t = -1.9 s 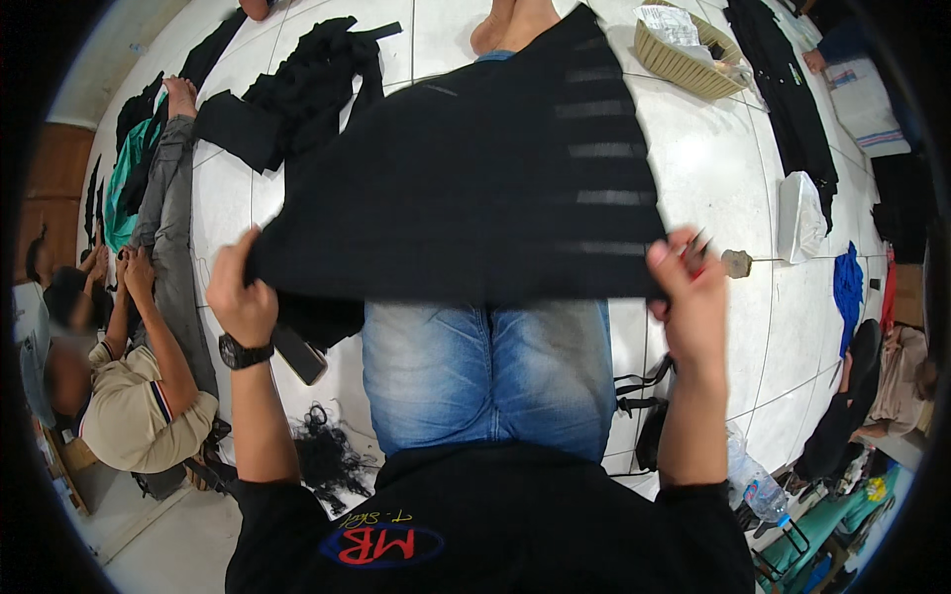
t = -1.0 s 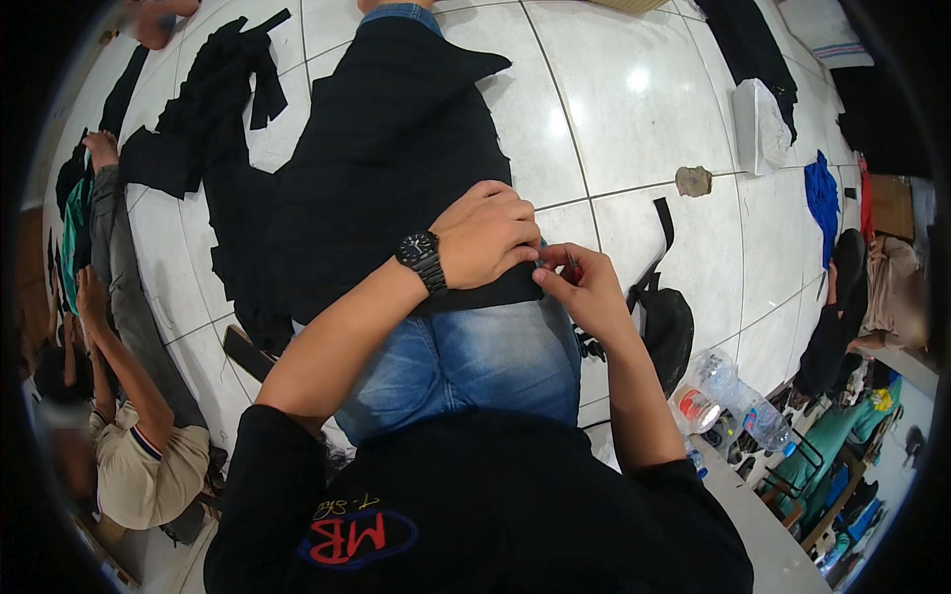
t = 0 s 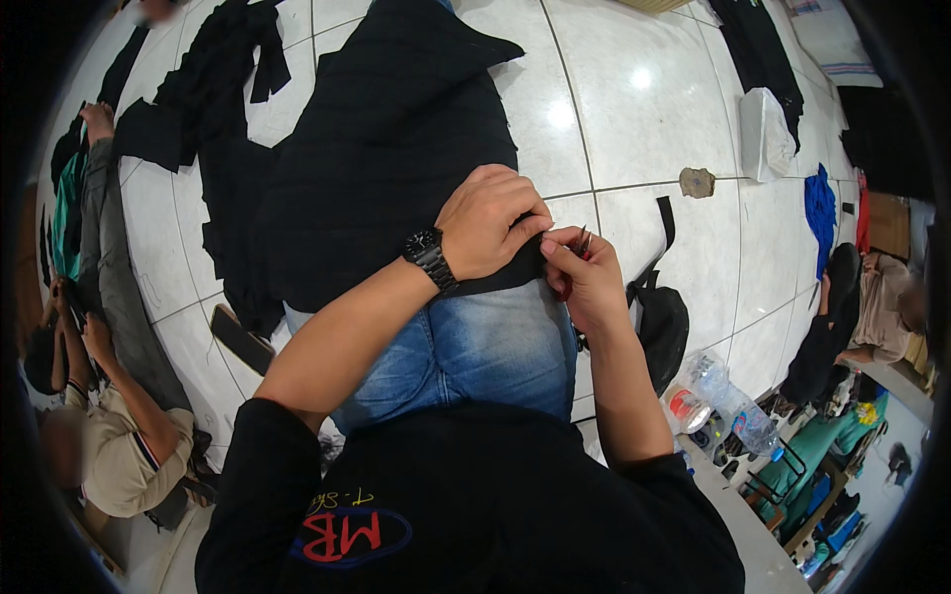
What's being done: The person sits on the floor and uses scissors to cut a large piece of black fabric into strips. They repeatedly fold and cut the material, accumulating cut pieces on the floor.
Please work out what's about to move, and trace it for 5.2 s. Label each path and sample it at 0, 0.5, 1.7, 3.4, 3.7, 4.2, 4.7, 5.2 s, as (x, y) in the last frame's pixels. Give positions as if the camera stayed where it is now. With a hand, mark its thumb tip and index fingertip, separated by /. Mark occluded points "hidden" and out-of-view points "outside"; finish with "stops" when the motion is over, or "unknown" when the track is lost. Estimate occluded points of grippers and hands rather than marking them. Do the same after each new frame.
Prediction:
large black fabric panel: (398, 156) (398, 156) (380, 171) (374, 178) (369, 171) stops
red thread snips: (578, 252) (646, 253) hidden hidden hidden hidden (641, 216) hidden
left hand: (545, 223)/(537, 221) (546, 283)/(558, 205) (528, 255)/(534, 208) (482, 255)/(479, 195) (484, 259)/(479, 199) (460, 249)/(457, 207) (494, 282)/(491, 230) (458, 259)/(462, 221)
right hand: (543, 243)/(545, 242) (667, 219)/(664, 217) (679, 256)/(687, 271) (608, 256)/(625, 260) (661, 271)/(671, 295) (650, 263)/(666, 270) (619, 239)/(623, 221) (670, 284)/(688, 311)

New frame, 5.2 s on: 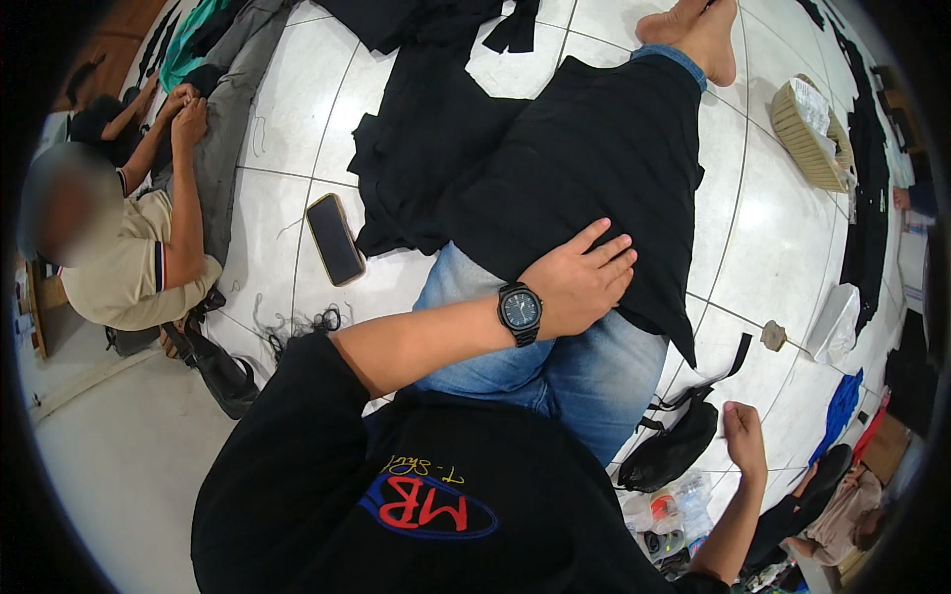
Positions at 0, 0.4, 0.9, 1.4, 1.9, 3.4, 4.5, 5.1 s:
red thread snips: hidden hidden hidden hidden hidden hidden (617, 354) (656, 359)
left hand: (616, 299)/(633, 272) (603, 294)/(627, 256) (603, 295)/(625, 260) (580, 292)/(611, 253) (584, 288)/(612, 254) (551, 291)/(573, 281) (309, 310)/(308, 309) (337, 287)/(337, 261)
right hand: (726, 402)/(725, 430) (709, 373)/(720, 380) (770, 414)/(773, 431) (735, 375)/(745, 383) (768, 402)/(768, 418) (812, 476)/(804, 486) (620, 315)/(586, 309) (736, 316)/(726, 318)

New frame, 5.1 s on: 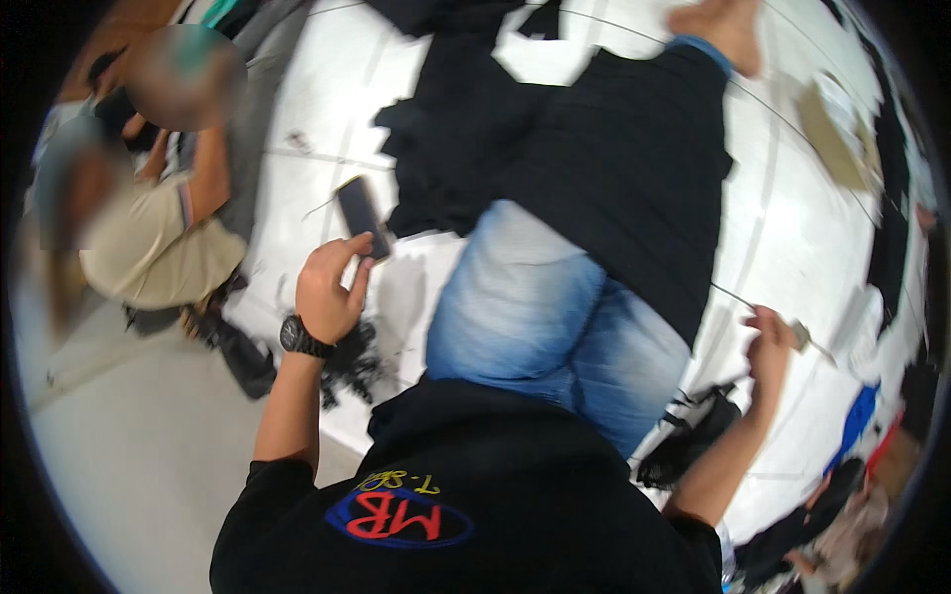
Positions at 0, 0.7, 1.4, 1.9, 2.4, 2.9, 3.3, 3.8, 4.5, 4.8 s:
large black fabric panel: (624, 178) (654, 199) (622, 184) (623, 180) (621, 175) (624, 177) (623, 173) (618, 175) (614, 171) (619, 162)
red thread snips: (687, 346) (712, 353) (688, 343) (706, 336) (711, 347) (731, 360) (748, 371) (769, 386) hidden hidden
left hand: (365, 264)/(367, 238) (496, 207)/(532, 185) (697, 305)/(695, 299) (708, 298)/(703, 292) (712, 297)/(705, 291) (684, 341)/(720, 278) (686, 349)/(719, 282) (697, 362)/(727, 283) (679, 312)/(698, 280) (673, 291)/(686, 265)
right hand: (763, 310)/(753, 312) (694, 342)/(690, 341) (674, 328)/(677, 331) (687, 314)/(684, 314) (716, 318)/(707, 320) (749, 330)/(750, 323) (738, 386)/(733, 405) (798, 374)/(782, 366) (729, 385)/(718, 412) (729, 333)/(735, 333)

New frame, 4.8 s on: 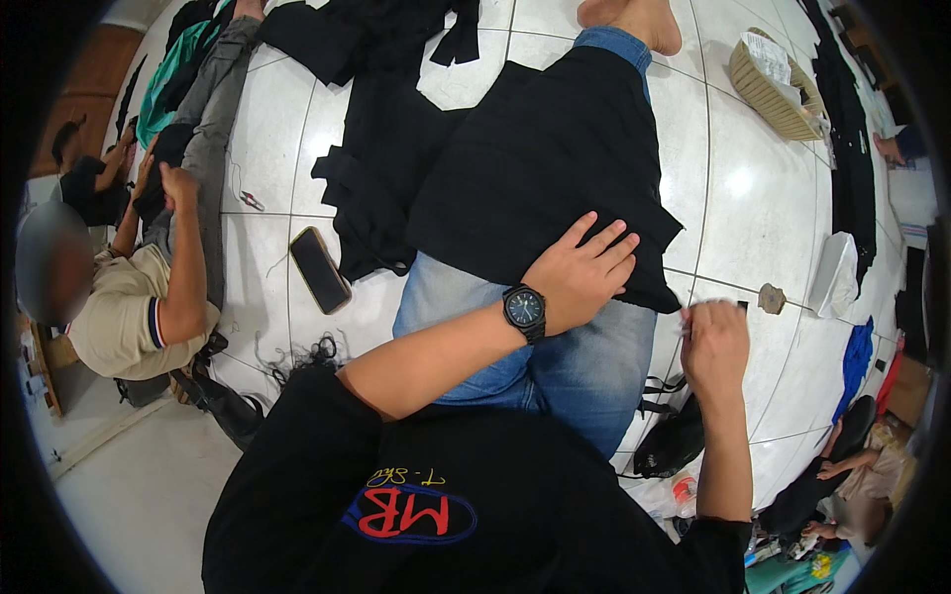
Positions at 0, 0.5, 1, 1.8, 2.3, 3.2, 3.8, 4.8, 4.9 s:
red thread snips: hidden hidden (732, 417) (747, 425) (728, 368) (718, 410) (760, 428) (749, 425) (747, 428)
left hand: (620, 288)/(630, 260) (618, 300)/(630, 282) (604, 313)/(635, 288) (598, 297)/(616, 282) (588, 312)/(606, 273) (581, 295)/(591, 273) (584, 311)/(591, 270) (570, 301)/(574, 259) (565, 297)/(568, 252)
right hand: (690, 317)/(695, 316) (735, 403)/(715, 421) (731, 411)/(734, 415) (747, 407)/(754, 417) (727, 343)/(736, 329) (713, 388)/(727, 399) (756, 384)/(741, 378) (782, 412)/(750, 392) (755, 350)/(769, 312)

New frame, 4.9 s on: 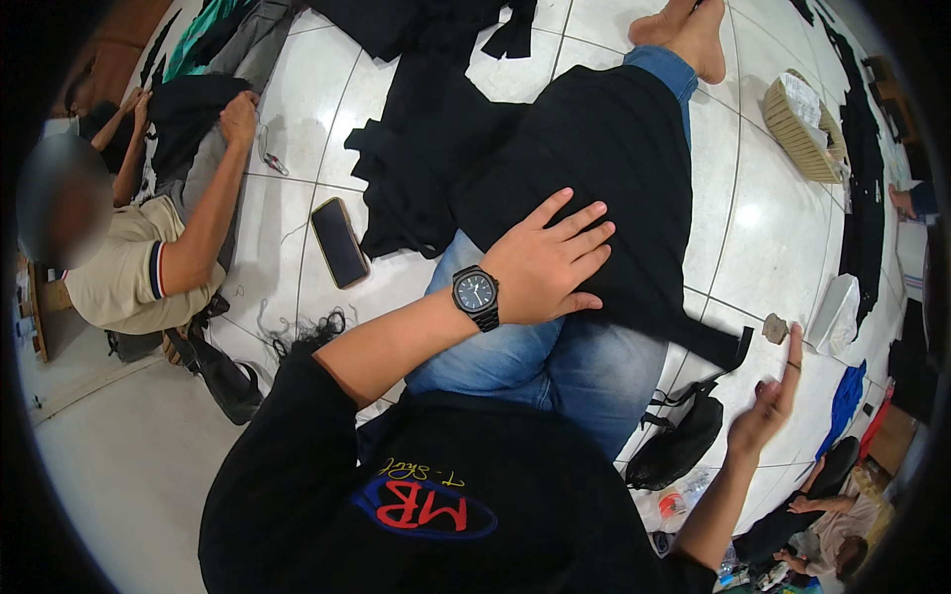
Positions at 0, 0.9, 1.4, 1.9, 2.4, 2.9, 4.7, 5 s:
large black fabric panel: (587, 186) (591, 194) (597, 212) (597, 212) (607, 215) (609, 214) (602, 196) (599, 193)
red thread snips: (748, 447) (730, 470) (593, 382) (742, 405) (685, 369) (686, 374) (693, 322) (691, 318)
left hand: (596, 300)/(604, 257) (591, 310)/(613, 274) (519, 310)/(515, 303) (291, 371)/(290, 357) (558, 205)/(563, 146) (627, 243)/(643, 196) (706, 254)/(699, 248) (706, 255)/(698, 250)
right hand: (764, 373)/(779, 340) (744, 450)/(727, 470) (593, 354)/(543, 318) (718, 388)/(725, 373) (675, 384)/(687, 387) (663, 359)/(671, 353) (663, 318)/(670, 313) (661, 312)/(666, 310)

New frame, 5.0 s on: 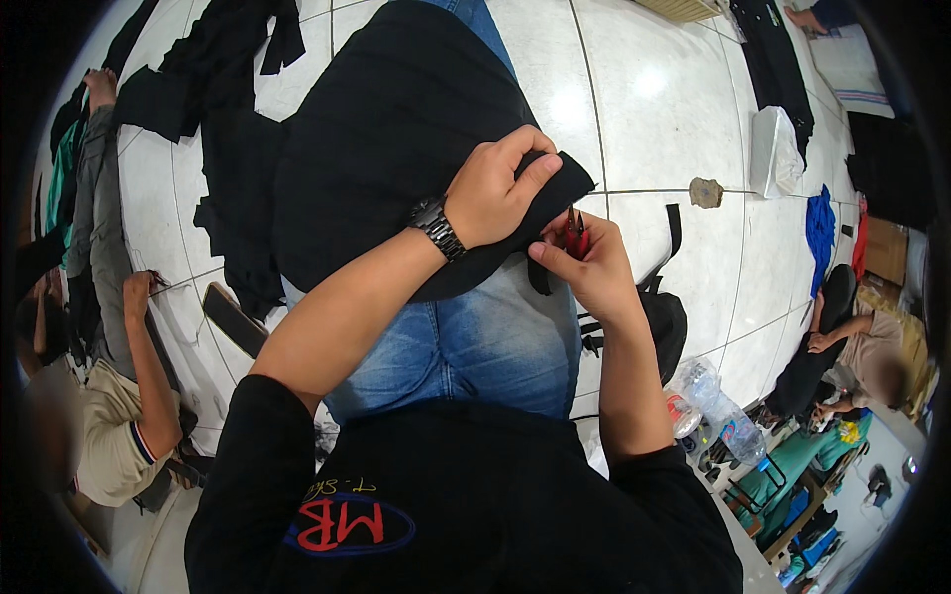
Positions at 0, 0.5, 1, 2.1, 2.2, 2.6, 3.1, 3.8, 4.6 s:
red thread snips: (574, 236) (591, 242) (595, 243) (621, 261) (640, 271) (651, 287) (704, 276) (777, 306) hidden
left hand: (554, 160)/(546, 157) (552, 158)/(545, 155) (558, 169)/(549, 163) (495, 268)/(497, 220) (484, 269)/(495, 217) (458, 275)/(455, 237) (443, 271)/(434, 225) (463, 269)/(447, 225) (453, 278)/(442, 225)
right hand: (532, 246)/(540, 239) (545, 240)/(548, 235) (558, 242)/(561, 240) (610, 253)/(601, 258) (617, 266)/(616, 272) (668, 258)/(660, 248) (711, 249)/(710, 242) (774, 277)/(773, 273) (846, 352)/(845, 356)

